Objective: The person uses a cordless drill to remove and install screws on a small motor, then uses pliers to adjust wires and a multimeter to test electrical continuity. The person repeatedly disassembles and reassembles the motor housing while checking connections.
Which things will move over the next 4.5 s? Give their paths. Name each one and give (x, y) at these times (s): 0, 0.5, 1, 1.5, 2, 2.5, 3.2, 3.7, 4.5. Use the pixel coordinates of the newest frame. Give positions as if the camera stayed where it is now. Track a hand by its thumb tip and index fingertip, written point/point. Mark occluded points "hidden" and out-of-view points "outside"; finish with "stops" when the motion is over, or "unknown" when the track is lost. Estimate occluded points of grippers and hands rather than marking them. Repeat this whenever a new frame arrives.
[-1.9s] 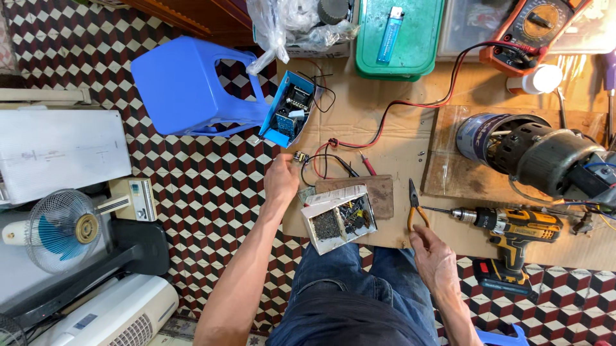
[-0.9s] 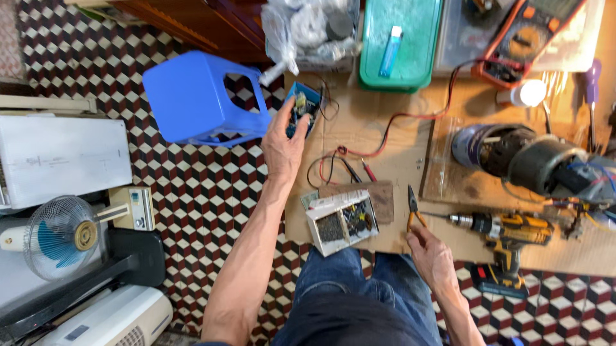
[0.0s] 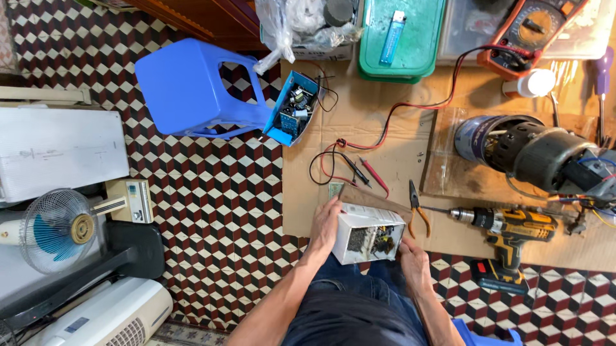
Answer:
white cardboard box of screws: (370, 237) (396, 257) (364, 216) (357, 177) (353, 173) (351, 173) (358, 172) (369, 164) (369, 164)
small brown wooden board: (377, 206) (408, 225) (386, 195) (384, 167) (385, 174) (385, 174) (389, 171) (397, 172) (397, 172)
orange-handled needle-nose pliers: (416, 207) (416, 207) (416, 207) (416, 207) (416, 207) (417, 211) (412, 191) (422, 187) (422, 187)
left hand: (336, 204)/(335, 197) (366, 221)/(365, 215) (338, 173)/(346, 185) (335, 133)/(340, 143) (330, 118)/(331, 121) (328, 191)/(324, 181) (337, 178)/(334, 166) (337, 171)/(311, 152) (472, 216)/(447, 178)
right hand: (399, 242)/(391, 238) (429, 266)/(419, 259) (393, 231)/(381, 237) (384, 204)/(374, 198) (400, 203)/(398, 191) (400, 231)/(424, 219) (391, 214)/(404, 195) (480, 264)/(508, 246) (552, 240)/(556, 227)

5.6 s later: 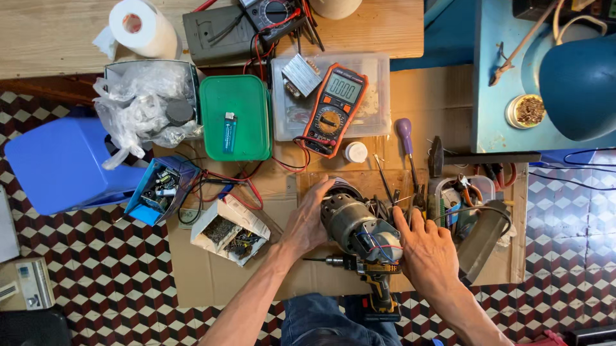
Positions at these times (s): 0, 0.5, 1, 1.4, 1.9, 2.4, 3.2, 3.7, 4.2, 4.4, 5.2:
yellow and black cordless drill: (375, 272) (375, 272) (375, 272) (375, 272) (375, 272) (371, 266) outside outside outside outside outside
metal fan motor with wires: (350, 222) (355, 238) (351, 240) (352, 235) (343, 226) (343, 226) (358, 229) (357, 226) (357, 230) (358, 231) (359, 223)
dark gray plastic fan base: (479, 242) (486, 240) (482, 245) (482, 246) (474, 256) stops
left hand: (334, 227)/(330, 179) (350, 243)/(328, 201) (348, 242)/(325, 201) (327, 255)/(302, 217) (335, 275)/(330, 250) (295, 315)/(292, 291) (331, 226)/(332, 209) (334, 223)/(337, 210) (332, 229)/(337, 216) (333, 229)/(336, 217) (327, 216)/(333, 217)
right hand: (404, 259)/(397, 206) (418, 273)/(400, 212) (404, 265)/(399, 216) (412, 255)/(404, 211) (381, 281)/(396, 265) (359, 270)/(366, 269) outside (397, 336)/(402, 324) (400, 332)/(408, 317) (400, 332)/(406, 322) (395, 332)/(400, 326)

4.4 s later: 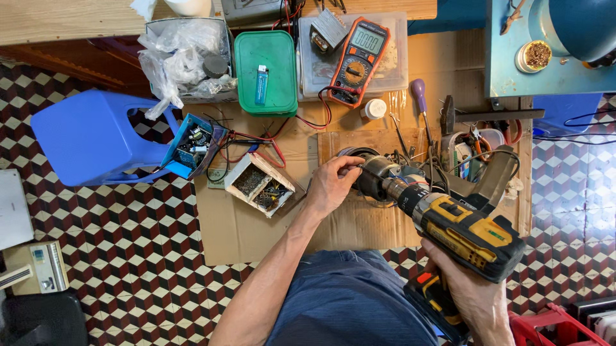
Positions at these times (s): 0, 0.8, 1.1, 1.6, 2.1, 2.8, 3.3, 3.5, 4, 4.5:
yellow and black cordless drill: (464, 234) (454, 233) (459, 231) (458, 237) (455, 236) (449, 244) (450, 245) (456, 245) (466, 269) (446, 292)
left hand: (358, 172)/(360, 162) (351, 163)/(356, 166) (352, 165)/(356, 168) (356, 164)/(360, 169) (355, 163)/(357, 169) (349, 166)/(344, 167) (354, 172)/(359, 161) (348, 173)/(357, 163) (307, 145)/(305, 143) (301, 151)/(304, 144)
right hand: (428, 246)/(431, 240) (423, 244)/(427, 243) (428, 237)/(425, 235) (425, 241)/(424, 235) (420, 242)/(422, 239) (416, 243)/(416, 238) (417, 244)/(416, 239) (418, 245)/(418, 245) (429, 272)/(432, 256) (417, 305)/(414, 288)

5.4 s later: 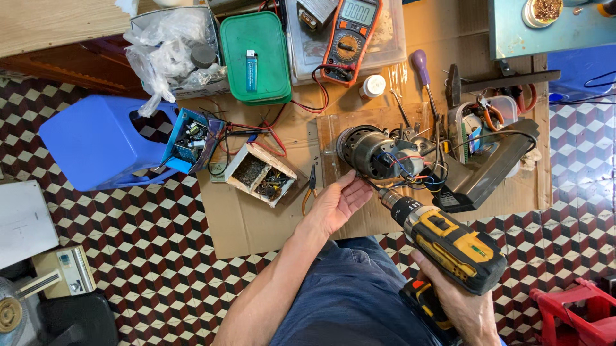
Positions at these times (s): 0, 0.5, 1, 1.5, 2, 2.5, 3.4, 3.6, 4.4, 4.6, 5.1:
yellow and black cordless drill: (450, 246) (454, 246) (456, 237) (457, 232) (457, 231) (467, 243) (385, 206) (384, 194) (389, 200) stops
left hand: (352, 172)/(359, 176) (353, 173)/(359, 176) (354, 173)/(360, 176) (355, 171)/(360, 174) (354, 169)/(360, 173) (350, 166)/(355, 169) (314, 158)/(317, 153) (339, 173)/(339, 168) (325, 175)/(333, 168) (318, 181)/(324, 178) (330, 184)/(331, 177)
right hand: (418, 262)/(420, 252) (421, 258)/(422, 254) (425, 257)/(423, 239) (424, 245)/(426, 241) (422, 243)/(425, 242) (433, 254)/(432, 251) (376, 215)/(369, 215) (378, 206)/(379, 203) (358, 216)/(358, 207) (386, 222)/(387, 216) (438, 210)/(445, 200)

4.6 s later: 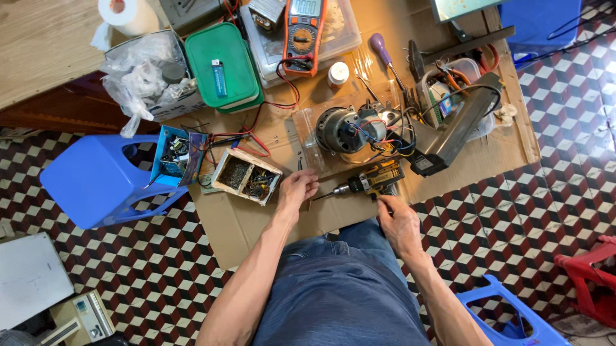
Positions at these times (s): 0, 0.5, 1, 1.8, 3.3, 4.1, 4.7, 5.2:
metal fan motor with wires: (345, 132) (345, 132) (344, 123) (345, 128) (396, 131) (378, 183) (380, 202) (386, 209)
dark gray plastic fan base: (456, 127) (456, 127) (456, 127) (456, 127) (476, 99) (477, 134) (478, 151) (486, 126)
left hand: (308, 176)/(314, 173) (319, 176)/(320, 170) (342, 160)/(318, 109) (337, 146)/(341, 98) (342, 117)/(366, 122) (361, 164)/(370, 161) (371, 193)/(372, 169) (378, 207)/(381, 171)
right hand: (381, 203)/(381, 197) (424, 174)/(430, 164) (363, 150)/(349, 98) (353, 151)/(347, 105) (407, 161)/(410, 106) (425, 226)/(429, 217) (404, 217)/(396, 203) (412, 226)/(410, 209)

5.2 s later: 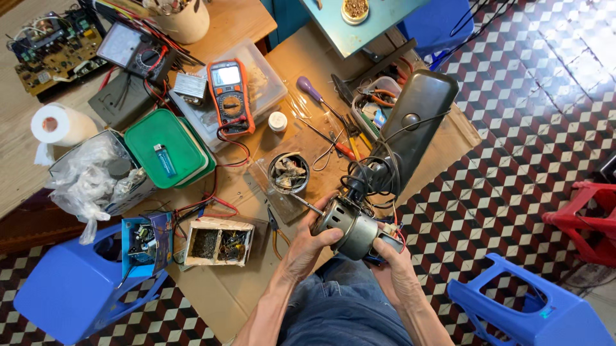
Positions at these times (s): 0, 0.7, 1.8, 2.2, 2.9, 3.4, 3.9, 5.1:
metal fan motor with wires: (351, 231) (320, 186) (316, 209) (314, 225) (315, 234) (324, 230) (332, 211) (294, 176)
dark gray plastic fan base: (412, 130) (387, 113) (378, 119) (377, 123) (372, 131) (376, 124) (377, 110) (362, 101)
left hand: (338, 234)/(336, 196) (303, 173)/(307, 160) (296, 197)/(299, 184) (289, 214)/(301, 203) (286, 222)/(304, 215) (304, 215)/(310, 198) (316, 200)/(312, 185) (300, 174)/(283, 153)
right hand: (379, 240)/(376, 223) (340, 194)/(335, 181) (328, 218)/(332, 203) (320, 243)/(335, 227) (319, 252)/(338, 231) (331, 251)/(337, 240) (347, 216)/(345, 201) (336, 193)/(348, 177)

